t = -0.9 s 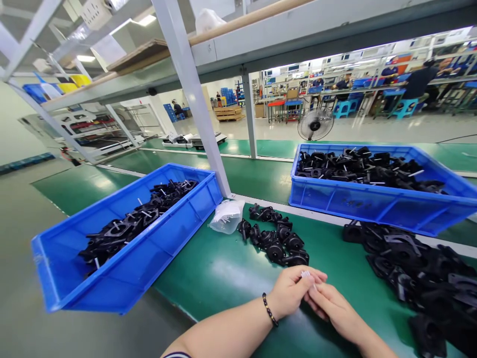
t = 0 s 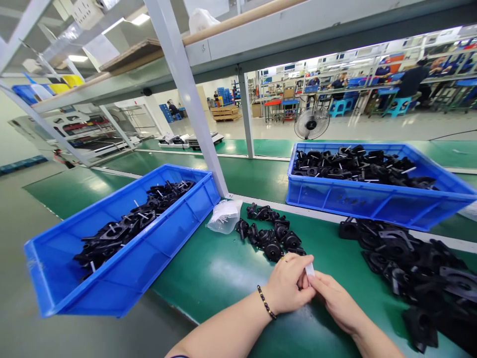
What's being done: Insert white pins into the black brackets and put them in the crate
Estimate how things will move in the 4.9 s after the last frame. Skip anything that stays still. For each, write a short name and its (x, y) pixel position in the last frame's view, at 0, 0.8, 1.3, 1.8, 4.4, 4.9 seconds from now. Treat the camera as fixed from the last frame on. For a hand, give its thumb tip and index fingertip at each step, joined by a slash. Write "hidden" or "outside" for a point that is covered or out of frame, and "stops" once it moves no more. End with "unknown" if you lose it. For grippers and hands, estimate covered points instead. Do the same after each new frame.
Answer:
bunch of white pins: (310, 271) (319, 266) (333, 256) (327, 257) (333, 256) (329, 257)
bunch of black brackets with pins: (283, 244) (283, 244) (283, 244) (294, 249) (305, 271) (311, 271)
left hand: (311, 286)/(315, 259) (321, 297)/(318, 262) (316, 287)/(307, 255) (312, 270)/(293, 229) (315, 291)/(301, 257) (314, 289)/(309, 260)
right hand: (308, 274)/(308, 292) (314, 266)/(311, 281) (327, 257)/(320, 262) (326, 258)/(315, 254) (330, 258)/(317, 258) (326, 259)/(316, 263)

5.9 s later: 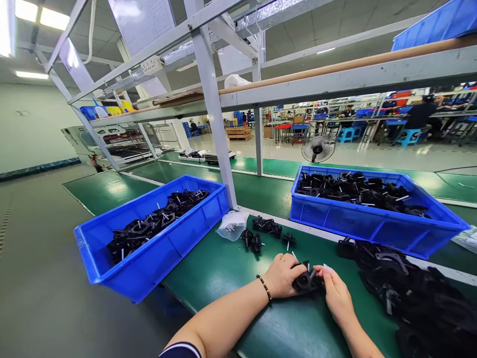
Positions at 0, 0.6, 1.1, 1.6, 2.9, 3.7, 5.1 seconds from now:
bunch of white pins: (327, 268) (321, 270) (323, 269) (317, 270) (328, 265) (321, 264) (336, 265)
bunch of black brackets with pins: (307, 281) (302, 281) (302, 280) (302, 277) (293, 266) (286, 259) (286, 256)
left hand: (307, 289)/(304, 271) (303, 284)/(303, 270) (303, 285)/(302, 270) (304, 285)/(305, 270) (287, 262)/(291, 258) (279, 257)/(283, 253) (328, 298)/(345, 283)
right hand: (322, 269)/(314, 272) (317, 271)/(307, 271) (319, 270)/(314, 279) (316, 269)/(307, 277) (330, 262)/(316, 270) (321, 264)/(315, 271) (334, 265)/(327, 271)

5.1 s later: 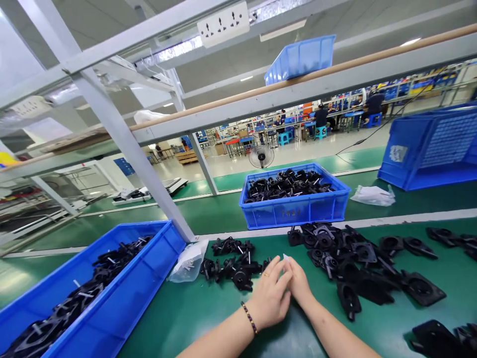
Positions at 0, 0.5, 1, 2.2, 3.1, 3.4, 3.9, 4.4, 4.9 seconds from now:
bunch of white pins: (286, 259) (292, 255) (287, 258) (285, 260) (295, 253) (291, 255) (284, 259) (279, 266) (277, 272)
bunch of black brackets with pins: (244, 272) (257, 271) (263, 276) (247, 269) (242, 265) stops
black bracket: (295, 237) (295, 237) (295, 237) (295, 237) (297, 240) (285, 271) (271, 275) (268, 266) (268, 266)
left hand: (286, 294)/(294, 273) (276, 275)/(258, 247) (274, 287)/(263, 275) (254, 277)/(249, 265) (296, 257)/(298, 245) (281, 268)/(278, 267) (267, 266)/(270, 267) (270, 270)/(267, 263) (270, 277)/(269, 260)
right hand: (284, 260)/(282, 267) (288, 255)/(286, 261) (283, 259)/(283, 266) (280, 263)/(281, 270) (291, 253)/(287, 256) unknown

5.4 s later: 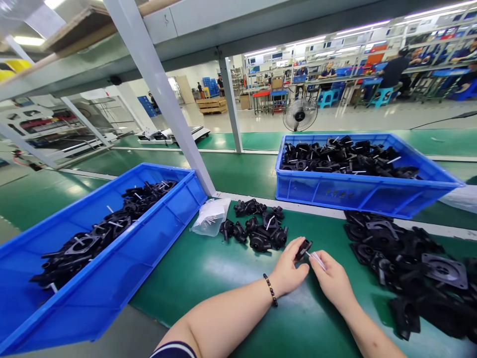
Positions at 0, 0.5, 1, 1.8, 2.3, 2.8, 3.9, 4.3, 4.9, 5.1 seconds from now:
bunch of white pins: (318, 260) (320, 260) (319, 260) (343, 249) (343, 250) (340, 249) (350, 244) (365, 244) (332, 253) (325, 256)
black bracket: (303, 251) (304, 251) (302, 250) (310, 260) (311, 262) (292, 237) stops
black bracket: hidden hidden hidden hidden hidden hidden hidden (357, 250) (322, 275) (319, 272)
left hand: (306, 268)/(307, 239) (310, 271)/(308, 240) (306, 250)/(306, 244) (307, 268)/(315, 252) (310, 271)/(314, 249) (311, 280)/(325, 263) (313, 279)/(316, 252) (314, 279)/(317, 254) (310, 273)/(317, 260) (311, 274)/(313, 266)
right hand: (310, 257)/(310, 266) (312, 258)/(312, 265) (311, 256)/(313, 266) (341, 242)/(331, 246) (336, 245)/(332, 245) (334, 244)/(328, 245) (346, 242)/(338, 240) (364, 248)/(357, 245) (328, 253)/(319, 255) (322, 256)/(317, 261)

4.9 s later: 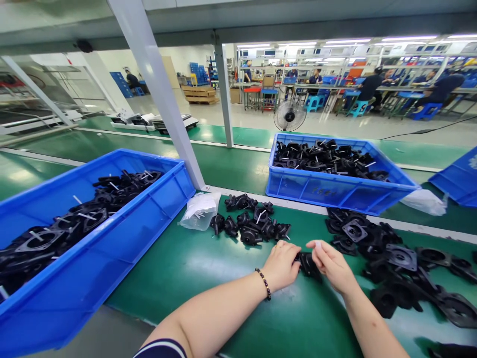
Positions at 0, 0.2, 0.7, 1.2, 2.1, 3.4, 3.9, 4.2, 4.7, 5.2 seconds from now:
black bracket: (309, 265) (305, 262) (304, 265) (298, 248) (297, 245) (301, 263) (292, 253) (290, 250) (280, 232) (280, 232)
black bracket: (345, 246) (345, 246) (345, 246) (345, 246) (345, 246) (345, 246) (331, 256) (329, 254) (311, 263) (305, 271)
white pin: hidden hidden (321, 239) (314, 244) (302, 251) hidden (283, 251) (280, 245) hidden hidden
left hand: (297, 264)/(304, 252) (298, 264)/(300, 257) (303, 266)/(303, 260) (295, 240)/(293, 247) (295, 239)/(291, 244) (306, 263)/(307, 258) (315, 296)/(322, 284) (317, 300)/(322, 277) (303, 268)/(306, 248) (305, 273)/(307, 265)
right hand: (315, 245)/(306, 247) (310, 248)/(304, 253) (321, 241)/(319, 243) (316, 244)/(315, 250) (305, 252)/(307, 263) (329, 242)/(320, 247) (344, 235)/(337, 238) (342, 234)/(336, 237) (317, 242)/(311, 246) (316, 243)/(310, 238)

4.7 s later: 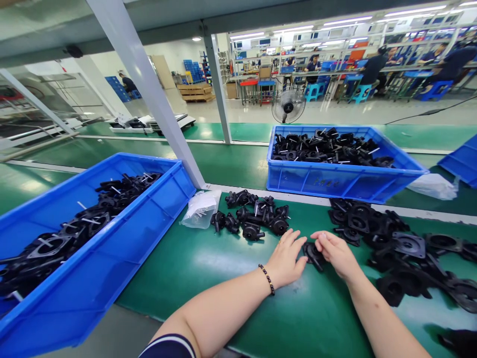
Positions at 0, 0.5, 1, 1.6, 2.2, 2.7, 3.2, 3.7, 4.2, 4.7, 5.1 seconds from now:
black bracket: (314, 256) (309, 263) (302, 242) (299, 239) (299, 239) (302, 240) (309, 258) (290, 238) (288, 236) (285, 233) (285, 233)
black bracket: (349, 236) (349, 236) (349, 236) (349, 236) (349, 236) (349, 236) (349, 236) (349, 236) (344, 234) (311, 251) (310, 259)
white pin: hidden (320, 234) (314, 234) (305, 243) (305, 245) (296, 236) hidden hidden hidden hidden hidden
left hand: (306, 261)/(308, 241) (309, 265)/(310, 257) (297, 233)/(296, 241) (294, 230)/(297, 238) (297, 233)/(294, 240) (300, 236)/(295, 240) (316, 264)/(314, 248) (316, 279)/(322, 256) (318, 277)/(315, 244) (310, 272)/(314, 246) (310, 265)/(314, 257)
right hand: (319, 234)/(313, 238) (318, 235)/(312, 230) (316, 234)/(316, 240) (308, 243)/(304, 247) (309, 245)/(304, 248) (309, 244)/(304, 246) (328, 233)/(320, 233) (330, 232)/(322, 230) (347, 235)/(343, 235) (326, 234)/(319, 230) (326, 235)/(323, 238)

